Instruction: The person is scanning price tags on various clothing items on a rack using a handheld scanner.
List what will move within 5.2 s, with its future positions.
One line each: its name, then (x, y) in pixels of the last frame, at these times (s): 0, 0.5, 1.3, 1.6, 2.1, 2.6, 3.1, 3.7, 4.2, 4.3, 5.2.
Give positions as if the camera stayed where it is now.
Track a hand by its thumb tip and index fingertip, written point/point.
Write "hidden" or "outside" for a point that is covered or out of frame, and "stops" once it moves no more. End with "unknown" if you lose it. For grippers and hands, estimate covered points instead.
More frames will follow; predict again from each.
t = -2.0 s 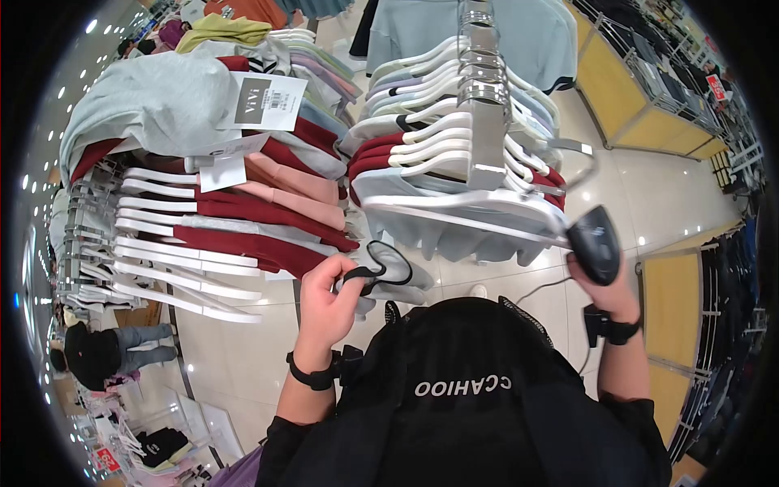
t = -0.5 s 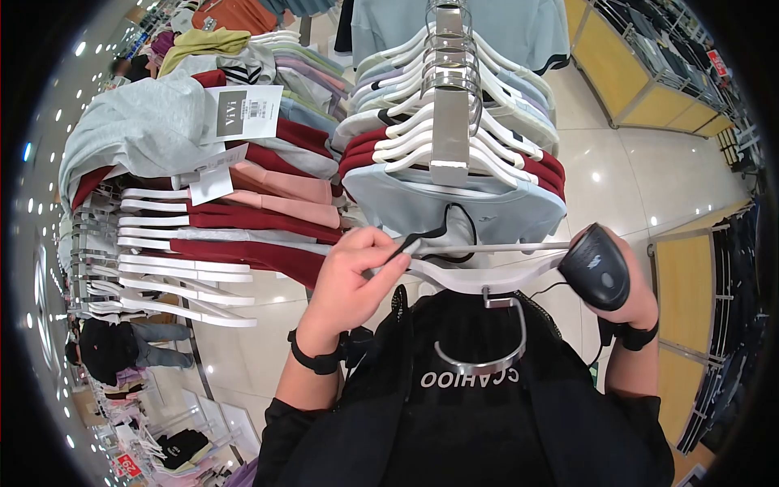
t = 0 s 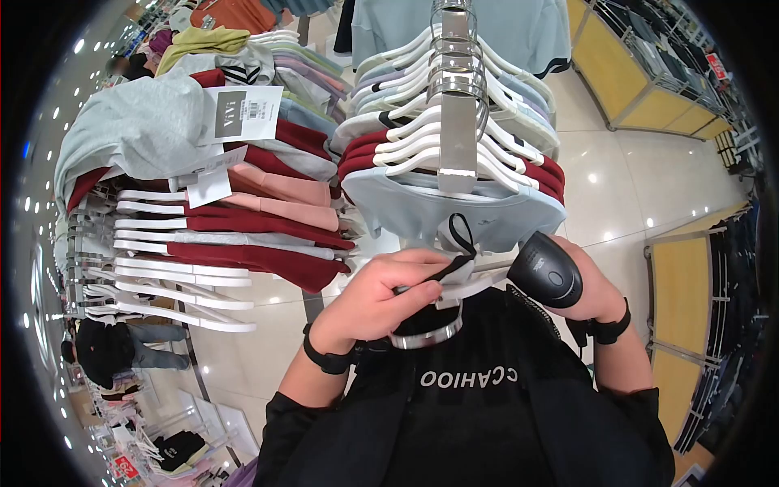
black handheld barcode scanner: (545, 270) (648, 239) (569, 219) (589, 216) (558, 223) (604, 240) (612, 237) (615, 240) (619, 241) (607, 230) (600, 214)
grey T-shirt with black collar: (453, 253) (425, 262) (473, 257) (494, 258) (482, 245) (487, 237) (483, 227) (495, 228) (484, 248) (485, 250) (455, 236)
white plastic hanger: (469, 282) (473, 312) (472, 296) (486, 269) (480, 263) (437, 257) (439, 240) (467, 232) (486, 229) (482, 210) (456, 182)
left hand: (435, 288)/(444, 281) (426, 327)/(435, 298) (413, 315)/(410, 278) (434, 289)/(435, 256) (443, 277)/(445, 251) (421, 271)/(412, 251) (390, 250)/(377, 241) (406, 271)/(390, 230) (401, 243)/(404, 228) (404, 229)/(404, 215) (357, 204)/(359, 191)
right hand: (539, 300)/(525, 254) (622, 288)/(607, 250) (553, 247)/(553, 227) (574, 252)/(575, 234) (550, 248)/(554, 221) (590, 267)/(592, 223) (598, 252)/(598, 224) (591, 259)/(593, 213) (593, 249)/(599, 225) (581, 243)/(588, 221) (569, 223)/(574, 210)

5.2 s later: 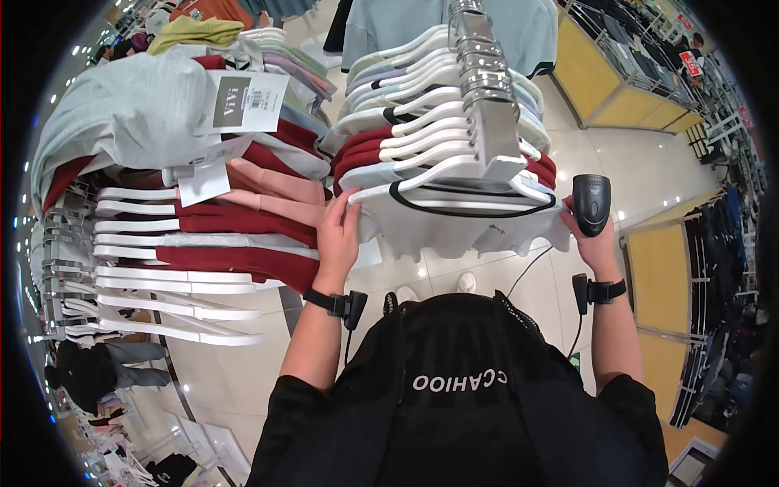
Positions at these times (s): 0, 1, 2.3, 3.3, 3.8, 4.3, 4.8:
black handheld barcode scanner: (592, 203) (553, 274) (367, 278) hidden hidden hidden hidden
white plastic hanger: (460, 177) (461, 160) stops
light grey T-shirt with lettering: (131, 110) (131, 110) (131, 110) (143, 115) (158, 75) (123, 58) (202, 169)
left hand: (357, 201)/(358, 188) (373, 332)/(363, 323) (302, 403)/(305, 403) (264, 363)/(266, 362) (234, 355)/(237, 355) (222, 335)/(227, 332) (161, 366)/(161, 341)
right hand: (564, 213)/(568, 201) (539, 287)/(546, 278) (359, 306)/(370, 295) unknown

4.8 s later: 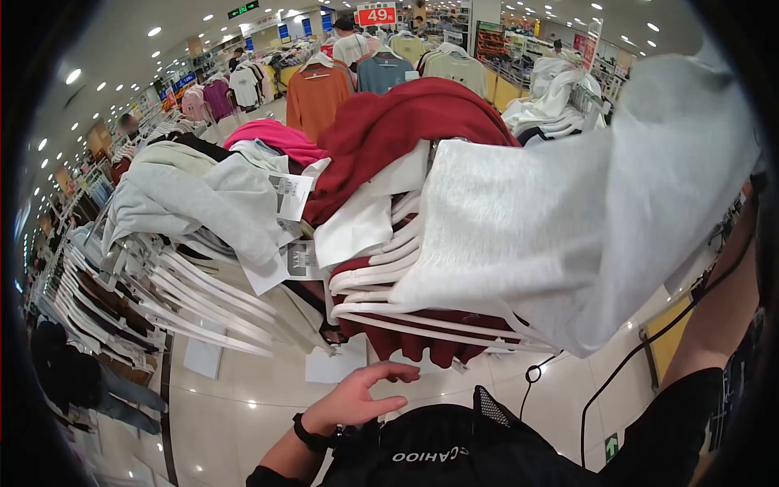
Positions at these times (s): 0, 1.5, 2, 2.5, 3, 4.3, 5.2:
black handheld barcode scanner: hidden (664, 284) (576, 355) (540, 360) (595, 311) (578, 335) (623, 330)
light grey T-shirt with lettering: (584, 219) (573, 353) (487, 392) (439, 368) (471, 372) (409, 396) (387, 389)
white plastic hanger: (426, 317) (426, 317) (426, 317) (426, 317) (426, 317) (456, 295) (493, 342)
left hand: (405, 396)/(415, 365) (486, 355)/(479, 345) (482, 364)/(476, 353) (503, 351)/(492, 343) (457, 370)/(446, 365) (401, 379)/(408, 383) (364, 364)/(374, 364)

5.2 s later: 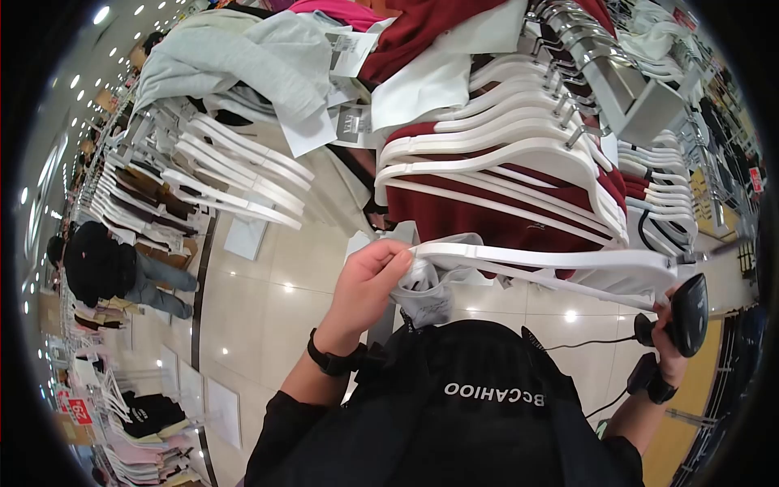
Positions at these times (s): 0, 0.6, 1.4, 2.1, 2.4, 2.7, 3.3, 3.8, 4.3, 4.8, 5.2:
black handheld barcode scanner: (688, 314) (662, 320) (617, 322) (604, 339) (567, 304) (548, 293) (606, 290) (598, 288) (559, 279) (549, 304) (564, 304)
light grey T-shirt with lettering: (424, 290) (429, 271) (470, 280) (493, 305) (522, 317) (512, 314) (559, 315) (553, 307) (516, 305) (493, 285) (500, 285)
white plastic hanger: (560, 265) (543, 287) (517, 307) (515, 334) (542, 366) (546, 363) (534, 326) (520, 319) (509, 317) (478, 294) (477, 284)
left hand: (406, 251)/(417, 254) (422, 255)/(433, 254) (456, 279)/(465, 274) (472, 342)/(490, 320) (498, 363)/(517, 343) (509, 366)/(526, 340) (506, 332)/(512, 315) (486, 327)/(494, 313) (480, 318)/(492, 305) (456, 295)/(464, 278) (448, 286)/(453, 269)
right hand: (654, 328)/(660, 320) (631, 334)/(637, 303) (592, 334)/(599, 302) (600, 357)/(595, 324) (548, 338)/(554, 304) (536, 310)/(544, 292) (599, 318)/(600, 303) (593, 316)/(593, 301) (546, 310)/(543, 292) (548, 317)/(550, 290) (555, 318)/(557, 285)

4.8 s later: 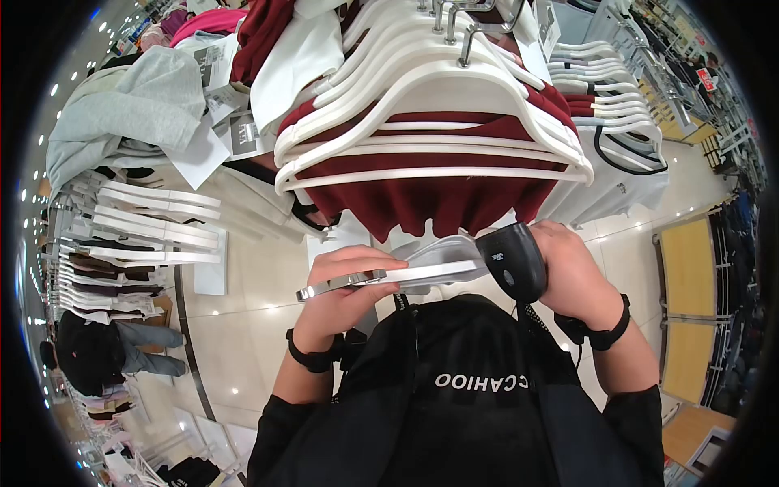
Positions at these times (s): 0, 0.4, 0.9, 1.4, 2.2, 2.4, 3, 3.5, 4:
black handheld barcode scanner: (512, 261) (530, 256) (529, 249) (618, 241) (676, 283) (675, 273) (634, 103) (576, 83) (601, 92)
light grey T-shirt with lettering: (438, 258) (445, 257) (450, 252) (485, 255) (578, 268) (604, 272) (562, 148) (456, 208) (448, 206)
white plastic hanger: (426, 272) (419, 262) (423, 256) (485, 235) (609, 234) (612, 232) (544, 56) (407, 60) (422, 56)
bunch of empty white hangers: (438, 83) (438, 83) (438, 83) (438, 83) (437, 106) (438, 145) (455, 162) (450, 137) (450, 137)
left hand: (398, 283)/(400, 261) (384, 276)/(383, 255) (409, 284)/(405, 239) (383, 250)/(375, 224) (320, 115)/(336, 75) (320, 137)/(338, 100) (363, 167)/(359, 136) (316, 137)/(313, 121) (316, 134)/(316, 121)
right hand: (516, 274)/(509, 244) (523, 274)/(514, 237) (524, 264)/(520, 228) (602, 249)/(603, 223) (663, 289)/(672, 274) (661, 279)/(671, 261) (616, 134)/(625, 97) (560, 124)/(561, 89) (571, 126)/(580, 105)

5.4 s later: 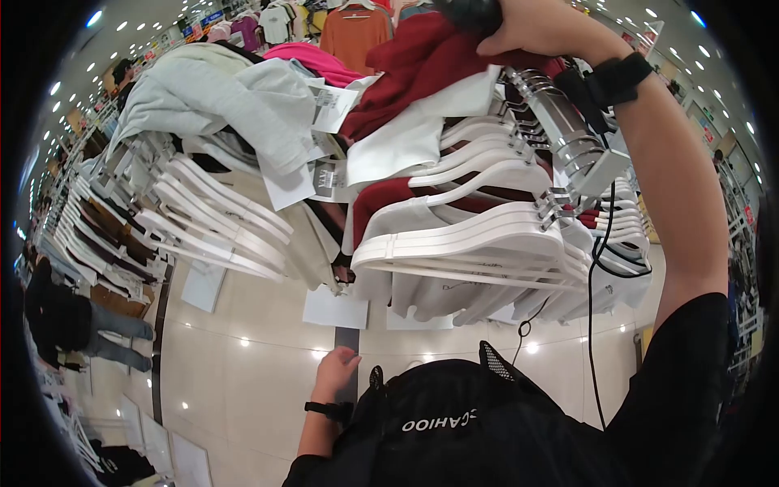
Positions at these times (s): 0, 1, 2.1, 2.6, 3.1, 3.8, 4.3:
black handheld barcode scanner: (469, 12) (709, 115) (621, 348) (570, 352) (574, 339) (583, 337) (642, 329)
dark red T-shirt: (426, 63) (644, 98) (537, 329) (515, 318) (515, 326) (521, 337) (527, 335)
left hand: (359, 355)/(349, 351) (378, 356)/(370, 350) (497, 322)/(506, 318) (521, 324)/(537, 309) (517, 324)/(521, 304) (521, 328)/(523, 325) (452, 311)/(455, 300)
right hand: (490, 51)/(484, 19) (716, 119)/(719, 81) (585, 352)/(604, 336) (523, 358)/(555, 318) (543, 339)/(553, 322) (542, 343)/(554, 321) (602, 333)/(616, 317)

